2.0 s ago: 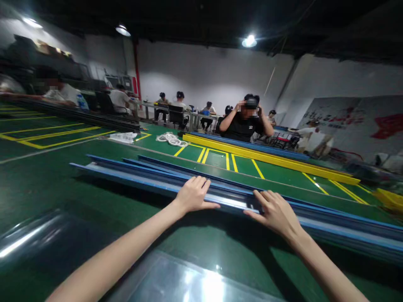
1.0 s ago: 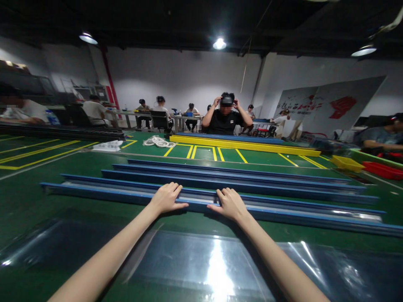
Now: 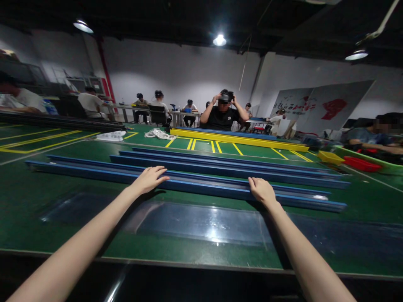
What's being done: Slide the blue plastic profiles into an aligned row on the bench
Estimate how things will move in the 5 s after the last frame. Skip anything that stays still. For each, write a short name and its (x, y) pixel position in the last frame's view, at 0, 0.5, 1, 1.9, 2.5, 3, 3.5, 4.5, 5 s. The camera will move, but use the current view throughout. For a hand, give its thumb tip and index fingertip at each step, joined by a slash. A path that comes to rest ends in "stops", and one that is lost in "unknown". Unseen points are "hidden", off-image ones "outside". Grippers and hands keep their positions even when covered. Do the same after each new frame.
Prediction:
long blue plastic channel profile: (176, 182) (161, 181) (159, 179) (135, 173) (122, 169) (121, 169) stops
left hand: (168, 178)/(168, 170) (225, 183)/(221, 180) (215, 183)/(210, 182) (183, 176)/(185, 174) (195, 174)/(194, 173) (207, 178)/(203, 178) (208, 179)/(203, 180) stops
right hand: (248, 179)/(250, 187) (236, 179)/(237, 186) (238, 180)/(240, 185) (244, 182)/(247, 187) (222, 177)/(225, 181) (223, 181)/(227, 186) (224, 182)/(228, 186) (219, 220)/(221, 210) (218, 213)/(220, 211)

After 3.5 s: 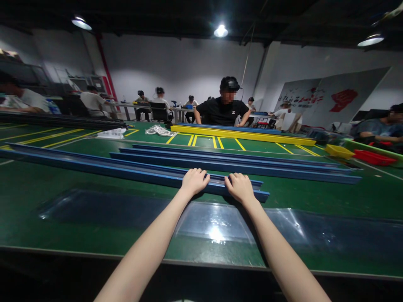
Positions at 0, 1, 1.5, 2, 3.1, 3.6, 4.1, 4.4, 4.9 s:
long clear plastic film strip: (220, 223) (220, 223) (224, 221) (223, 222) (233, 184) (228, 184) (226, 183) (225, 183) (216, 181)
left hand: (209, 175)/(205, 176) (211, 177)/(207, 174) (210, 177)/(207, 174) (210, 177)/(209, 173) (206, 173)/(199, 170) (199, 172)/(195, 170) (203, 173)/(199, 176) (209, 176)/(202, 175) (201, 176)/(197, 169)
right hand: (226, 178)/(230, 181) (221, 217)/(222, 207) (220, 210)/(221, 207) (219, 203)/(220, 204) (244, 172)/(244, 171) (243, 176)/(243, 180) (247, 177)/(247, 180) (248, 178)/(246, 180) (241, 178)/(242, 178)

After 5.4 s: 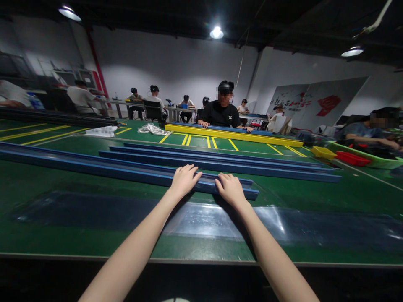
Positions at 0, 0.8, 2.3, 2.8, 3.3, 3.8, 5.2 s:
long clear plastic film strip: (205, 180) (188, 178) (168, 175) (158, 173) (155, 173) (148, 171) (129, 168)
left hand: (200, 173)/(198, 169) (185, 173)/(189, 169) (202, 177)/(201, 172) (184, 176)/(188, 168) (202, 175)/(202, 171) (198, 178)/(196, 171) (189, 177)/(189, 170)
right hand: (216, 180)/(217, 180) (224, 179)/(225, 179) (215, 180)/(219, 177) (228, 178)/(231, 176) (220, 179)/(223, 178) (224, 177)/(226, 175) (228, 177)/(230, 180)

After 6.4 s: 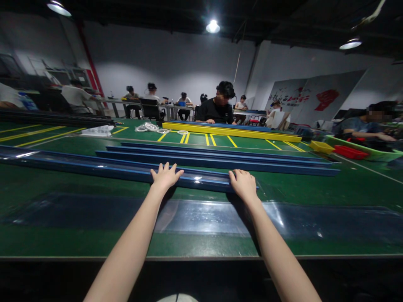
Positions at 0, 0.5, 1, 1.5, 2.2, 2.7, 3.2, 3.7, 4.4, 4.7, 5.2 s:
long blue plastic channel profile: (104, 166) (104, 166) (104, 167) (105, 167) (105, 166) (105, 166) (104, 167) (105, 166) (107, 166) (109, 167) (112, 168)
long clear plastic film strip: (114, 165) (110, 164) (110, 165) (109, 165) (107, 164) (107, 164) (105, 164) (106, 164) (109, 164) (112, 164) (114, 165)
left hand: (183, 170)/(176, 165) (169, 169)/(169, 165) (206, 177)/(203, 172) (204, 178)/(202, 170) (193, 175)/(193, 168) (203, 177)/(200, 169) (194, 176)/(191, 168) (204, 179)/(203, 171) (206, 178)/(207, 173) (222, 183)/(221, 178) (238, 191)/(234, 187)
right hand: (231, 172)/(233, 175) (230, 173)/(232, 175) (228, 173)/(231, 178) (227, 173)/(230, 176) (227, 174)/(230, 177) (226, 174)/(229, 177) (228, 173)/(231, 177) (227, 174)/(230, 177) (223, 175)/(224, 174) (248, 162)/(243, 162) (257, 165)/(260, 177)

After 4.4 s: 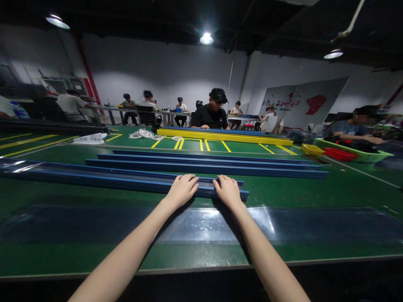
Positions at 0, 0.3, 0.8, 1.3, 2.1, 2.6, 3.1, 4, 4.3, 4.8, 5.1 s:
left hand: (198, 185)/(199, 179) (213, 189)/(212, 184) (230, 196)/(226, 192) (227, 198)/(222, 192) (225, 195)/(222, 189) (223, 193)/(219, 189) (222, 193)/(218, 191) stops
right hand: (215, 180)/(216, 179) (238, 167)/(234, 167) (248, 169)/(251, 182) (247, 178)/(254, 187) (244, 185)/(247, 190) (243, 186)/(245, 189) (245, 186)/(246, 190) (244, 189)/(245, 194) stops

